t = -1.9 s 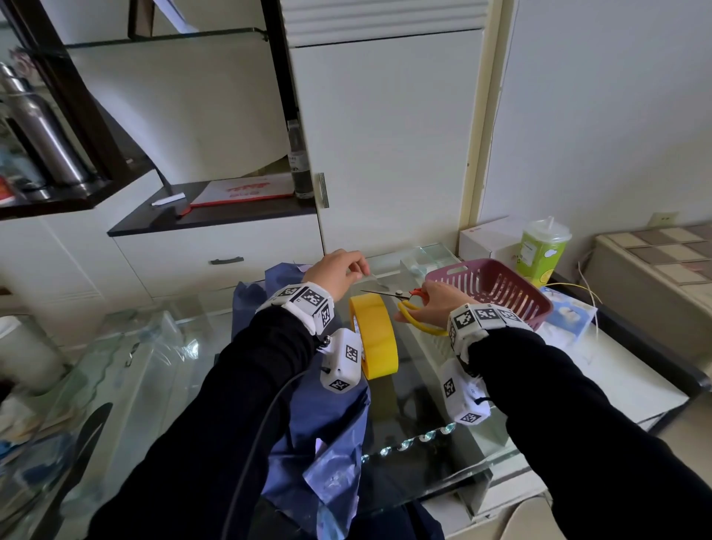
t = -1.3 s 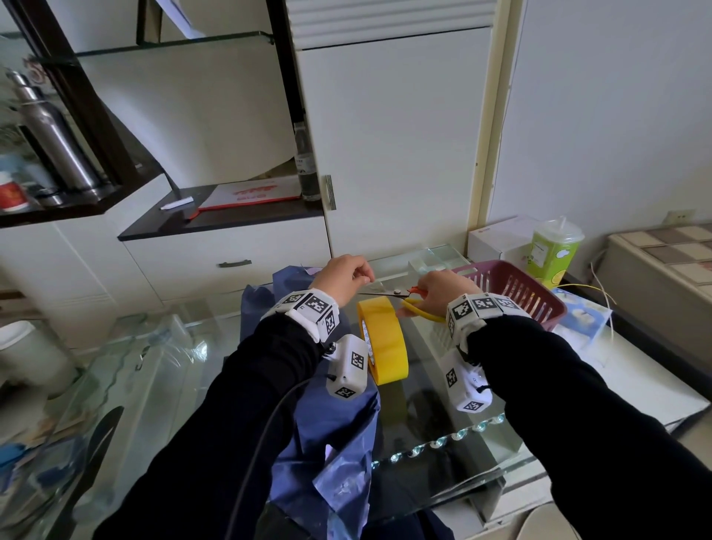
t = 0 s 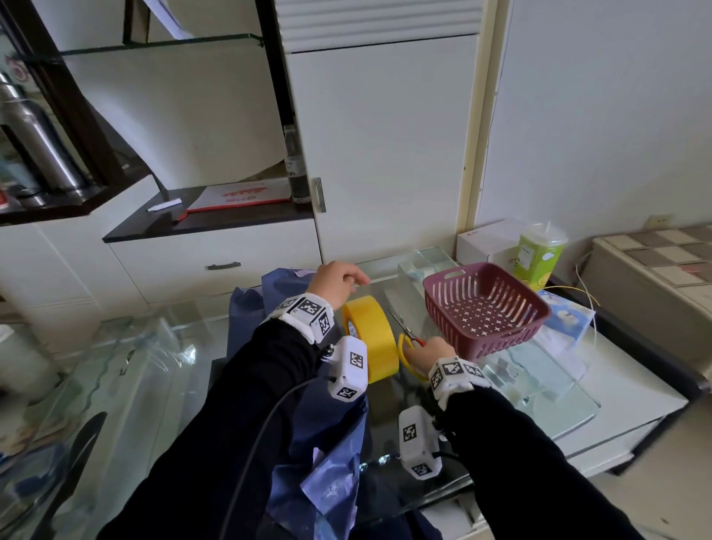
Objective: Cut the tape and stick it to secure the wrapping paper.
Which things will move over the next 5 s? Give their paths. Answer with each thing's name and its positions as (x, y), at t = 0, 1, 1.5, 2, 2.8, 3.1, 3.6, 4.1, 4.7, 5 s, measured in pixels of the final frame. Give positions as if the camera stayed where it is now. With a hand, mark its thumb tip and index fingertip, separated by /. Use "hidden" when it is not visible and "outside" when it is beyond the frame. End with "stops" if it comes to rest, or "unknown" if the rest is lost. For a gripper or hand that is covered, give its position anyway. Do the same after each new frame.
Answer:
scissors with red and yellow handles: (409, 338) hidden hidden hidden hidden hidden hidden hidden outside outside
yellow tape roll: (370, 338) (370, 338) (370, 338) (370, 338) (370, 338) (370, 338) (366, 445) (377, 422) (395, 386) (390, 390)
piece of clear tape: (370, 284) (372, 270) (375, 270) (352, 283) (339, 356) (334, 355) (331, 367) (323, 375) (333, 413) (331, 422)
left hand: (345, 273)/(364, 281) (352, 268)/(367, 268) (359, 270)/(372, 266) (333, 285)/(349, 280) (322, 354)/(344, 357) (318, 356)/(337, 354) (317, 368)/(335, 363) (311, 378)/(326, 363) (323, 426)/(334, 398) (323, 436)/(330, 403)
right hand: (405, 341)/(420, 359) (396, 285)/(391, 280) (385, 279)/(382, 276) (382, 297)/(378, 295) (366, 361)/(361, 359) (375, 368)/(362, 361) (379, 386)/(374, 371) (380, 385)/(394, 359) (395, 386)/(415, 348) (396, 391)/(415, 349)

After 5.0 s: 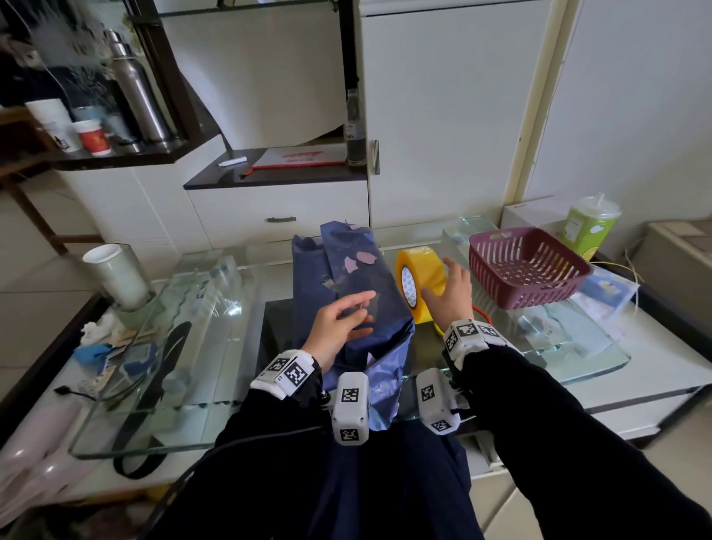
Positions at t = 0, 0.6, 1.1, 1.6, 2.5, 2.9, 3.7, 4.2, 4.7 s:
piece of clear tape: (370, 303) (378, 303) (388, 313) (385, 322) (381, 322) (363, 326) (353, 329) (348, 329) (352, 340)
left hand: (364, 312)/(371, 289) (373, 309)/(382, 287) (382, 323)/(392, 299) (380, 334)/(387, 314) (381, 330)/(379, 327) (357, 327)/(356, 326) (344, 334)/(344, 327) (344, 341)/(341, 344) (345, 354)/(341, 358)
right hand: (425, 289)/(443, 259) (406, 293)/(407, 284) (397, 307)/(395, 294) (387, 327)/(387, 301) (386, 322)/(387, 308) (390, 329)/(377, 305) (360, 327)/(361, 329) (356, 327)/(356, 330) (360, 343)/(357, 347)

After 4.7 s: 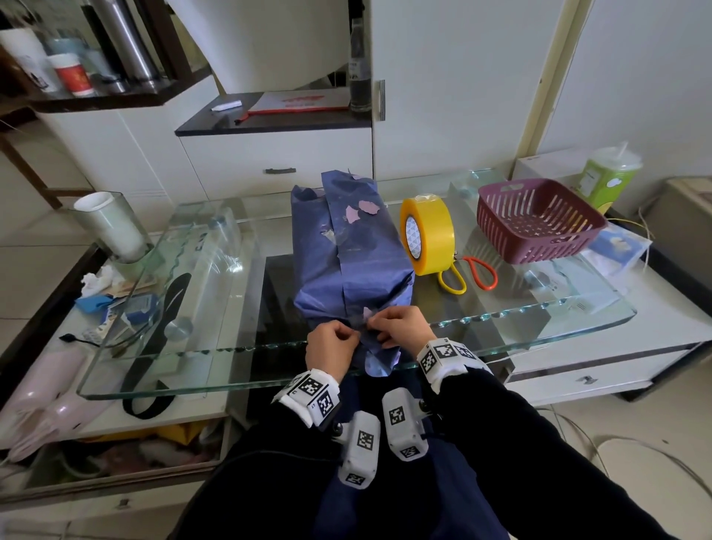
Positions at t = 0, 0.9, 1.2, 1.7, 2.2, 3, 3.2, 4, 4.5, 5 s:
box wrapped in blue paper: (349, 255) (375, 205) (375, 188) (365, 175) (358, 191) (358, 199) (359, 202) (363, 214) (417, 209) (432, 216)
piece of clear tape: (364, 318) (375, 286) (378, 275) (374, 260) hidden hidden hidden hidden hidden hidden
left hand: (355, 332)/(352, 336) (376, 303)/(373, 300) (368, 285)/(374, 282) (353, 279)/(366, 269) (357, 300)/(372, 285) (347, 267)/(346, 264) (346, 265)/(345, 260) (354, 265)/(347, 261) (391, 260)/(387, 258) (400, 269)/(412, 272)
right hand: (371, 322)/(368, 326) (382, 283)/(387, 288) (388, 267)/(400, 268) (389, 258)/(395, 265) (396, 283)/(384, 276) (389, 294)/(387, 284) (380, 278)/(386, 281) (385, 261)/(395, 265) (427, 256)/(435, 253) (436, 268)/(430, 268)

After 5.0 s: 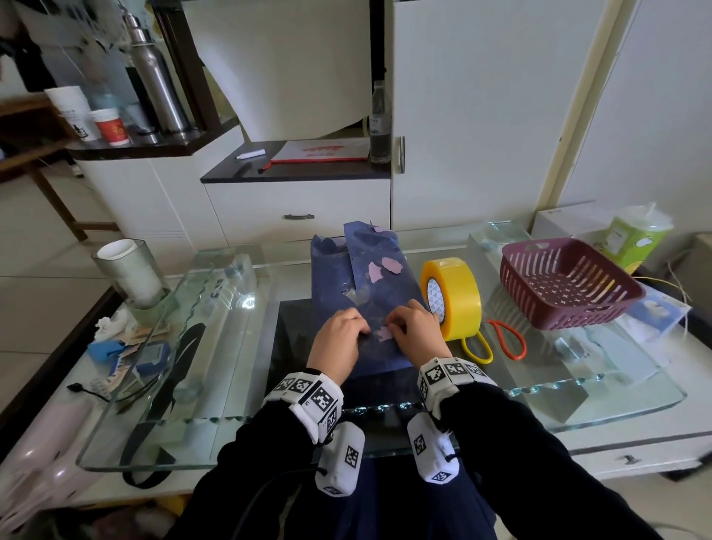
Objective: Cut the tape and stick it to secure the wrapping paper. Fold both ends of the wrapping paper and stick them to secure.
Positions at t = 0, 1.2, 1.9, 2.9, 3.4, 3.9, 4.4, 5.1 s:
scissors with red and yellow handles: (483, 327) (483, 327) (418, 304) (399, 268) (408, 232) (381, 238) (370, 263) (335, 324)
yellow tape roll: (451, 297) (451, 297) (451, 297) (451, 297) (451, 297) (451, 297) (451, 297) (407, 267)
box wrapped in blue paper: (362, 297) (322, 321) (277, 304) (270, 259) (320, 236) (346, 241) (364, 233) (369, 280)
left hand: (354, 329)/(368, 329) (358, 316)/(356, 312) (313, 315)/(304, 310) (283, 301)/(294, 298) (313, 287)/(322, 285) (323, 291)/(339, 287) (346, 291)/(357, 286) (365, 253)/(368, 255)
right hand: (392, 322)/(387, 321) (402, 317)/(395, 314) (424, 320)/(432, 307) (409, 299)/(425, 285) (417, 275)/(430, 257) (393, 281)/(393, 259) (383, 291)/(389, 288) (414, 261)/(436, 253)

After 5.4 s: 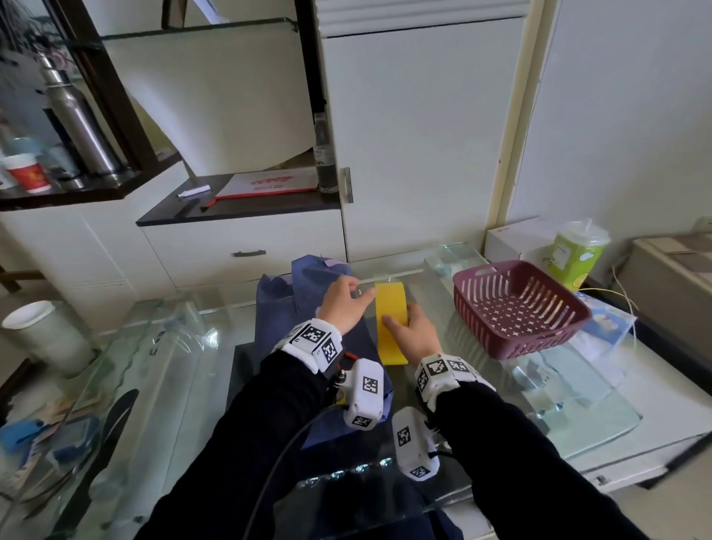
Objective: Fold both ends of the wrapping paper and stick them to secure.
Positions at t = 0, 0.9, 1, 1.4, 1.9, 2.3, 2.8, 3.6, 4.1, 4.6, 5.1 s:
scissors with red and yellow handles: (346, 356) (346, 356) (346, 356) (346, 356) (346, 356) (346, 356) (359, 352) (376, 368) (412, 313) (429, 302) (428, 293)
yellow tape roll: (392, 322) (373, 338) (368, 339) (388, 345) (406, 341) (420, 305) (389, 305) stops
left hand: (373, 286)/(358, 282) (362, 286)/(360, 293) (352, 279)/(353, 288) (374, 277)/(370, 284) (398, 280)/(393, 282) (408, 273)/(408, 273) (423, 287)/(422, 289) (391, 286)/(394, 284) (383, 269)/(388, 272) (385, 257)/(383, 260) (382, 258)/(379, 259)
right hand: (381, 316)/(402, 305) (364, 319)/(371, 326) (360, 322)/(367, 327) (380, 331)/(385, 331) (399, 328)/(419, 309) (396, 320)/(394, 311) (365, 364)/(369, 349) (372, 347)/(383, 345) (411, 321)/(427, 314) (427, 305)/(457, 306) (428, 297)/(458, 296)

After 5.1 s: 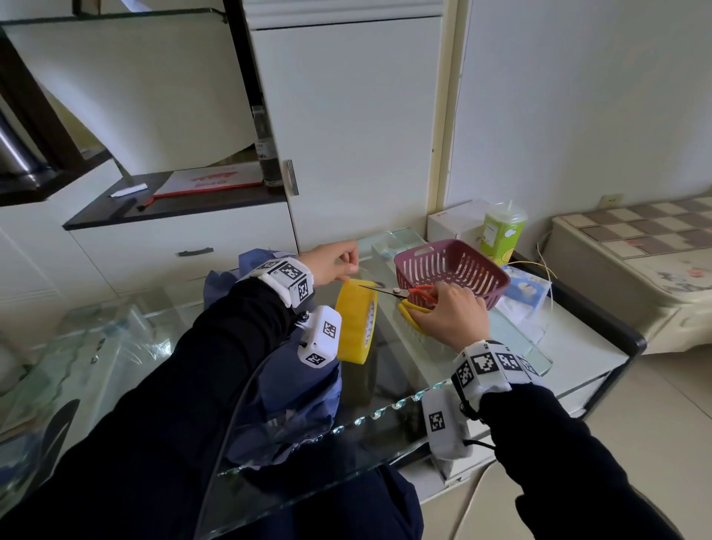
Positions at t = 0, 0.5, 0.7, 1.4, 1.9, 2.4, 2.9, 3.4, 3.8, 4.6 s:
scissors with red and yellow handles: (403, 295) (386, 287) (385, 289) (390, 296) (390, 273) (384, 266) (389, 264) (402, 262) (404, 265) (396, 263)
yellow tape roll: (356, 321) (356, 321) (356, 321) (356, 321) (356, 321) (356, 321) (356, 321) (356, 321) (356, 321) (373, 302)
piece of clear tape: hidden hidden hidden (348, 276) (359, 274) (358, 277) (349, 270) (349, 263) (366, 258) (353, 254)
left hand: (355, 264)/(352, 265) (353, 267)/(351, 268) (351, 269)/(348, 270) (341, 272)/(339, 275) (354, 271)/(352, 269) (352, 278)/(366, 283) (343, 270)/(354, 270) (346, 265)/(346, 265) (357, 253)/(376, 288) (345, 256)/(374, 301)
right hand: (402, 299)/(432, 295) (380, 289)/(411, 290) (380, 293)/(411, 299) (389, 302)/(413, 317) (384, 294)/(392, 303) (376, 289)/(375, 283) (375, 289)/(381, 286) (388, 285)/(392, 282) (388, 288)/(392, 285) (388, 283)/(387, 274)

